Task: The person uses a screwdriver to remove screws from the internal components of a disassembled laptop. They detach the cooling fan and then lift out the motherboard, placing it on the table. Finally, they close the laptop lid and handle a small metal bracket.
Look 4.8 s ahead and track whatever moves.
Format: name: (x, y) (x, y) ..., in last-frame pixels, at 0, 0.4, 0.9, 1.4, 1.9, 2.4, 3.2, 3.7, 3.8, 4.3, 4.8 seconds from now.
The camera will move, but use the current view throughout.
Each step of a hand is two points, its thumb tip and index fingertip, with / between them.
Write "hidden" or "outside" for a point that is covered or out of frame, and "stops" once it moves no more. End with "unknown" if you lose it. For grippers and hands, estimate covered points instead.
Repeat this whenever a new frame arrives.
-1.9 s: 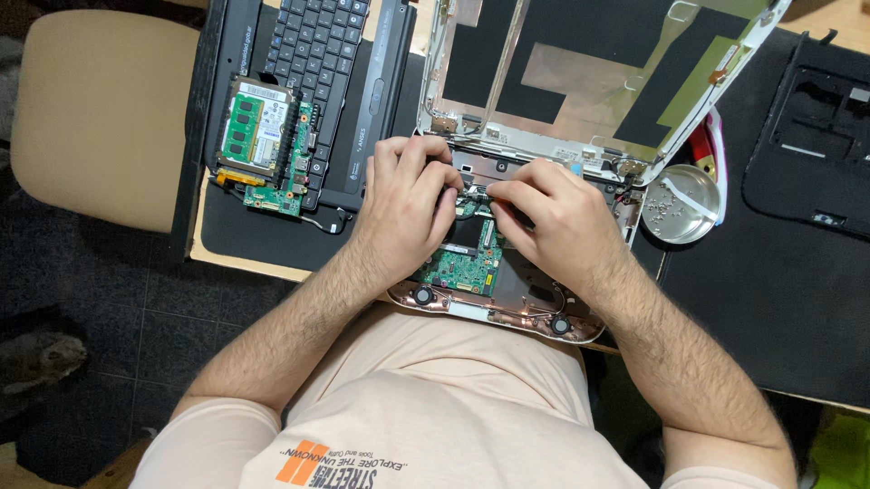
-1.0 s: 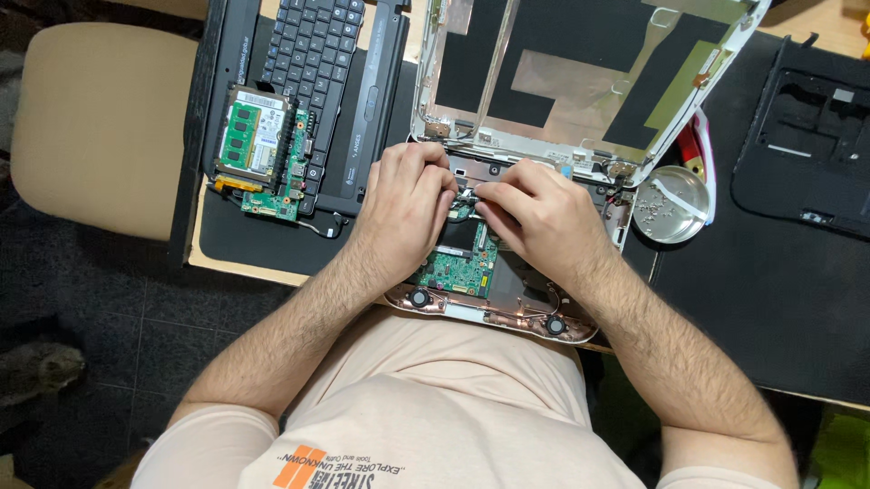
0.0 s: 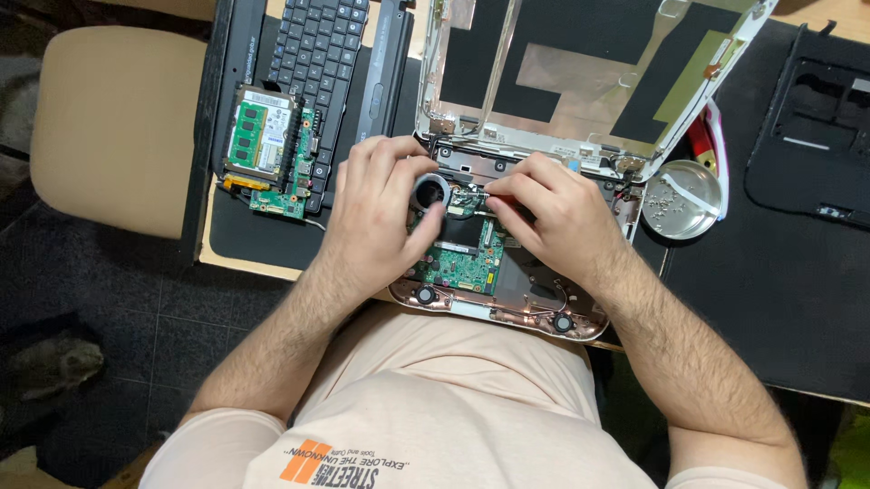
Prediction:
small silver and black cooling fan: (431, 193) (432, 193) (430, 206) (455, 230) (466, 273) (436, 214) (329, 82) stops
red and orange screwdriver: hidden (510, 198) (510, 200) (541, 223) (532, 273) (543, 248) (534, 247) (580, 199) (589, 182) (637, 143) (576, 194)
left hand: (435, 204)/(435, 167) (449, 212)/(427, 175) (451, 218)/(430, 182) (440, 214)/(471, 205) (476, 287)/(482, 252) (427, 235)/(426, 215) (363, 111)/(322, 90) (414, 230)/(429, 225) (397, 232)/(416, 224) (385, 228)/(408, 226) (474, 228)/(466, 220)
right hand: (493, 194)/(490, 192) (493, 194)/(488, 190) (491, 196)/(487, 190) (495, 234)/(501, 182) (480, 283)/(474, 269) (505, 275)/(507, 181) (502, 272)/(504, 220) (559, 201)/(578, 186) (578, 189)/(623, 160) (630, 140)/(671, 85) (548, 194)/(566, 194)

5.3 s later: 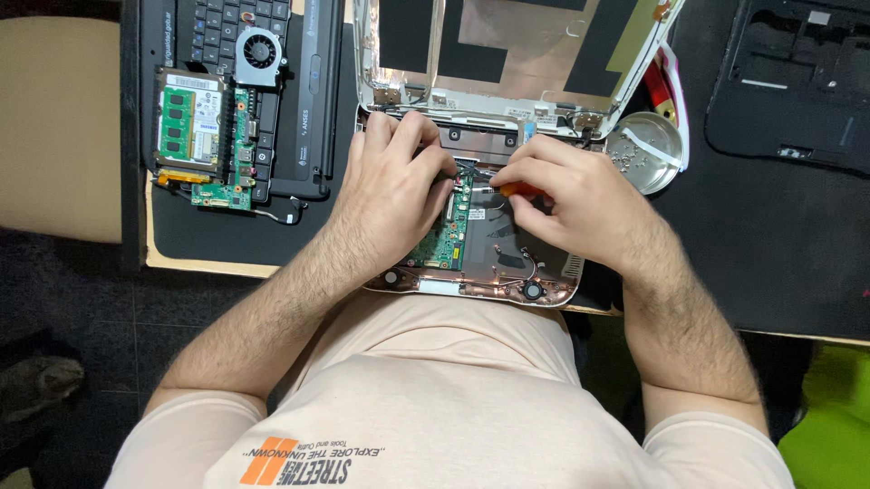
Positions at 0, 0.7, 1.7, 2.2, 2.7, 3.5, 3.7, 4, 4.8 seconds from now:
red and orange screwdriver: (517, 189) (506, 186) (495, 195) (478, 204) (475, 198) (478, 203) (496, 225) (499, 227) (499, 209)
left hand: (442, 181)/(443, 173) (440, 182)/(447, 181) (453, 177)/(456, 180) (454, 175)/(455, 178) (455, 175)/(452, 180) (458, 168)/(460, 166) (449, 155)/(459, 146) (397, 147)/(417, 128) (398, 176)/(401, 173)
right hand: (511, 192)/(497, 183) (506, 190)/(497, 184) (495, 190)/(492, 192) (486, 208)/(486, 204) (481, 205)/(483, 201) (481, 207)/(488, 207) (481, 215)/(485, 210) (479, 216)/(479, 213) (469, 203)/(466, 197)

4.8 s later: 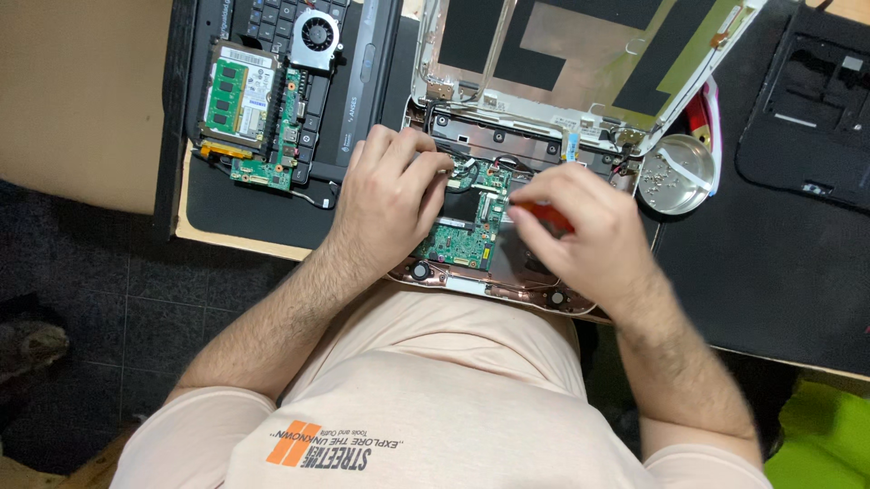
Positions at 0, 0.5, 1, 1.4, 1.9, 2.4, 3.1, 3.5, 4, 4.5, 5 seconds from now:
red and orange screwdriver: (541, 213) (511, 183) (501, 182) (490, 178) (478, 178) (478, 178) (498, 182) (540, 174) (549, 171) (539, 175) (526, 181)
left hand: (441, 171)/(445, 169) (459, 174)/(455, 176) (454, 167)/(443, 166) (454, 175)/(451, 168) (445, 167)/(443, 166) (447, 164)/(451, 164) (443, 159)/(441, 159) (419, 170)/(435, 149) (427, 217)/(434, 207) (449, 169)/(450, 167) (453, 175)/(457, 173)
right hand: (511, 204)/(509, 198) (504, 187)/(507, 181) (494, 181)/(495, 177) (488, 175)/(483, 172) (485, 176)/(485, 176) (481, 174)/(481, 175) (487, 178)/(487, 176) (519, 165)/(513, 163) (522, 156)/(516, 154) (511, 176)/(516, 156) (514, 177)/(513, 168)

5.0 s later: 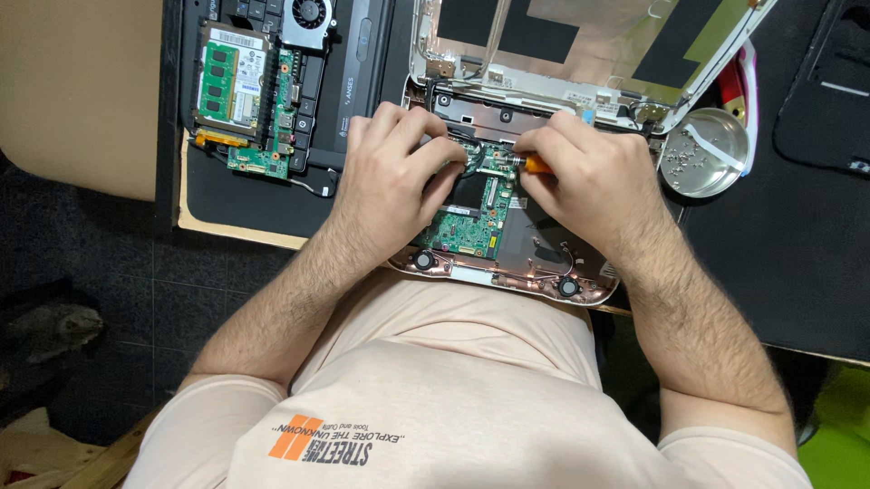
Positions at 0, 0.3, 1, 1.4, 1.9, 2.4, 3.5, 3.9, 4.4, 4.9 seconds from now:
red and orange screwdriver: (537, 164) (544, 157) (509, 126) (508, 147) (506, 161) (507, 163) (478, 169) (475, 161) (500, 162) (512, 149)
left hand: (456, 160)/(461, 158) (444, 165)/(473, 147) (437, 183)/(428, 180) (438, 177)/(436, 165) (439, 175)/(434, 168) (445, 175)/(433, 168) (446, 182)/(429, 166) (444, 181)/(431, 168) (440, 174)/(429, 174) (451, 185)/(435, 177)
right hand: (524, 160)/(522, 150) (516, 167)/(538, 146) (469, 149)/(499, 111) (475, 158)/(496, 136) (468, 162)/(499, 148) (465, 163)/(495, 155) (447, 171)/(462, 156) (444, 166)/(463, 152) (465, 165)/(491, 154) (472, 160)/(504, 143)

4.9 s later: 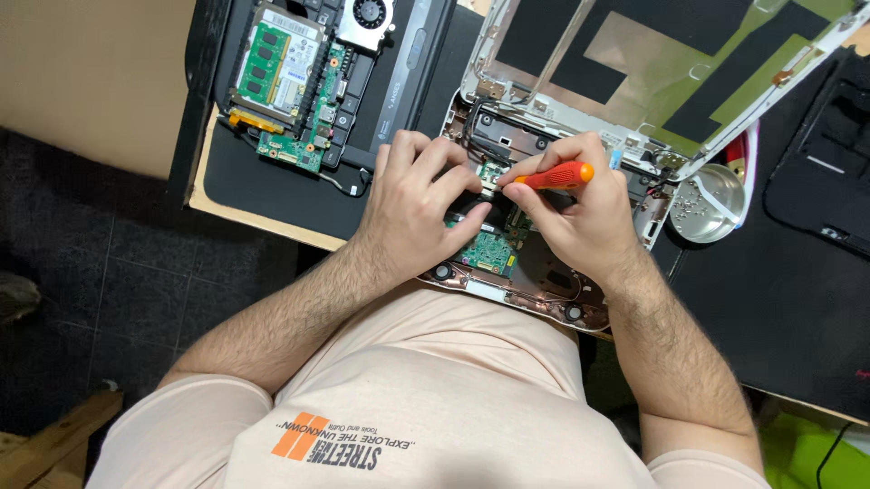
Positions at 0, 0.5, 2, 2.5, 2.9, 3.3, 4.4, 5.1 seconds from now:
red and orange screwdriver: (552, 177) (601, 164) (638, 167) (605, 177) (580, 171) (574, 153) (514, 152) (528, 146)
left hand: (484, 201)/(472, 192) (487, 196)/(479, 199) (516, 175)/(510, 189) (413, 192)/(410, 189) (414, 217)/(424, 213) (472, 211)/(471, 188) (486, 209)/(481, 174) (485, 209)/(481, 172)
right hand: (511, 181)/(546, 170) (548, 161)/(595, 152) (579, 156)/(635, 151) (551, 173)/(601, 165) (544, 177)/(581, 155) (539, 156)/(579, 131) (505, 164)/(501, 121) (549, 140)/(518, 110)

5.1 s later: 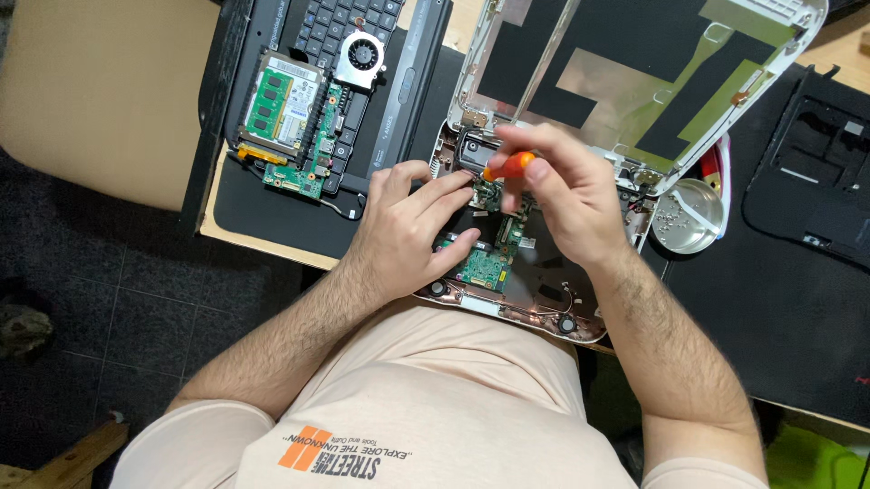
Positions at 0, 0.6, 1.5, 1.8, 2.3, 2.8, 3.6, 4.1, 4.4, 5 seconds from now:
red and orange screwdriver: (510, 167) (506, 174) (519, 165) (514, 163) (518, 166) (529, 169) (494, 218) (491, 226) (593, 215) (689, 253)
left hand: (475, 227)/(470, 193) (476, 228)/(473, 189) (478, 229)/(472, 192) (478, 227)/(472, 191) (476, 226)/(470, 190) (470, 214)/(463, 197) (464, 219)/(459, 226) (471, 225)/(463, 232) (470, 232)/(461, 237) (419, 244)/(412, 236)
right hand: (527, 162)/(499, 136) (528, 168)/(501, 160) (534, 163)/(519, 136) (540, 159)/(512, 119) (519, 173)/(512, 151) (557, 164)/(527, 150) (461, 222)/(462, 213) (467, 228)/(469, 230) (560, 215)/(560, 211) (665, 251)/(657, 240)

